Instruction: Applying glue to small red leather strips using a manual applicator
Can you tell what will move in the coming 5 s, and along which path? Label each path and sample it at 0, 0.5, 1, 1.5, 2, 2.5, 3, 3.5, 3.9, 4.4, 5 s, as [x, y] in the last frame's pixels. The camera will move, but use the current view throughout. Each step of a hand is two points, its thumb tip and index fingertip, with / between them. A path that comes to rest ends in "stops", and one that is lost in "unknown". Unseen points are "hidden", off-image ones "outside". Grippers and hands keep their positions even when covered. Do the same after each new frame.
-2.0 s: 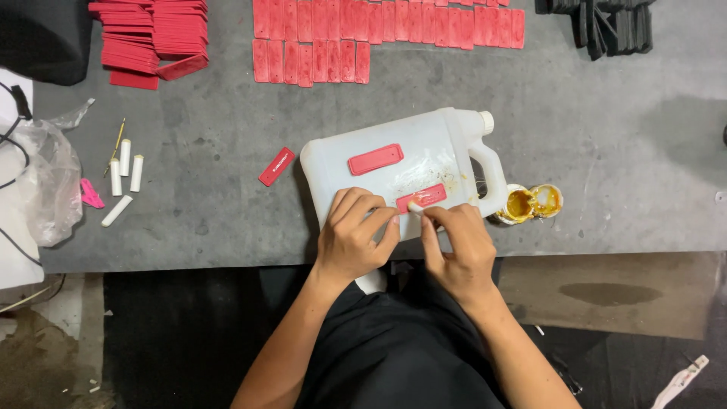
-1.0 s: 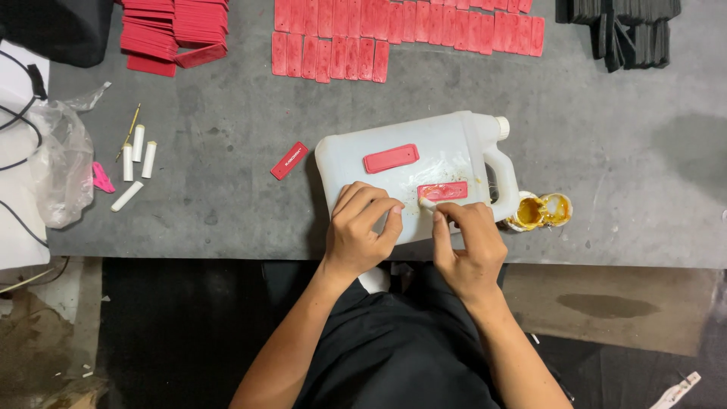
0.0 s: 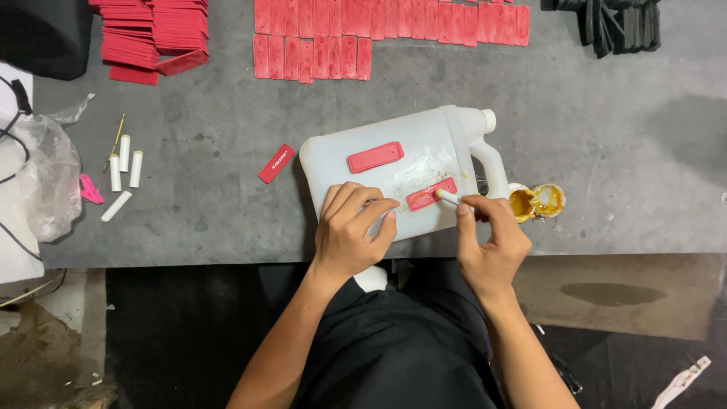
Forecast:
white glue applicator stick: [449, 198] [416, 205] [443, 207] [425, 209] [454, 206] [439, 206] [458, 187] [457, 188] [447, 189] [462, 198] [459, 183]
left hand: [391, 209]/[395, 207] [388, 205]/[393, 205] [392, 207]/[395, 208] [393, 207]/[396, 208] [393, 208]/[395, 208] [394, 209]/[397, 208] [398, 212]/[403, 211] stops
right hand: [465, 201]/[463, 199] [428, 207]/[424, 206] [455, 209]/[450, 208] [438, 211]/[433, 211] [475, 202]/[468, 198] [450, 211]/[445, 210] [470, 192]/[465, 191] [464, 191]/[459, 191] [456, 192]/[450, 192] [471, 196]/[467, 197] [469, 187]/[463, 186]

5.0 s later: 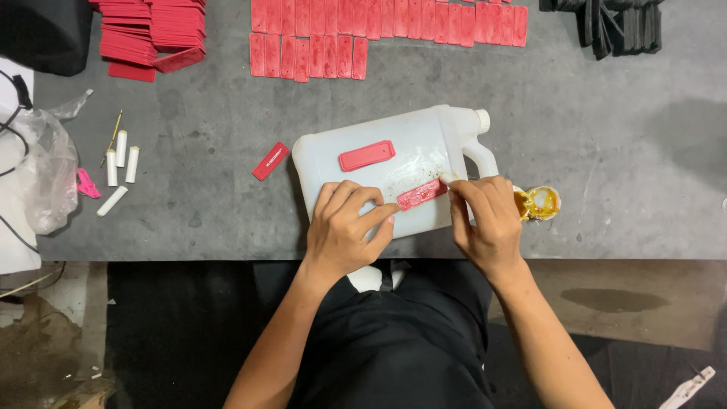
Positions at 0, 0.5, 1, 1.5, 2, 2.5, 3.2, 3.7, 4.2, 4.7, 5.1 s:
white glue applicator stick: [448, 183] [424, 202] [424, 207] [406, 214] [410, 198] [412, 192] [451, 189] [439, 197] [403, 218] [436, 194] [429, 193]
left hand: [390, 215]/[397, 211] [391, 214]/[394, 213] [392, 213]/[394, 213] [386, 212]/[391, 206] [380, 207]/[387, 202] stops
right hand: [457, 187]/[451, 186] [433, 208]/[428, 207] [432, 214]/[428, 213] [411, 224]/[408, 223] [419, 205]/[411, 203] [423, 194]/[418, 194] [461, 188]/[456, 190] [446, 205]/[442, 204] [411, 226]/[406, 226] [446, 200]/[442, 197] [438, 198]/[434, 196]

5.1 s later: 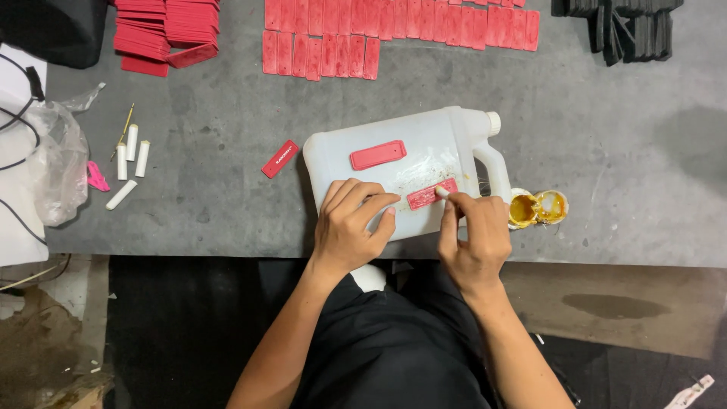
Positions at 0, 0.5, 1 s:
white glue applicator stick: [443, 193] [420, 207] [450, 198]
right hand: [452, 198]/[448, 197] [431, 213]/[426, 213] [463, 204]/[457, 202]

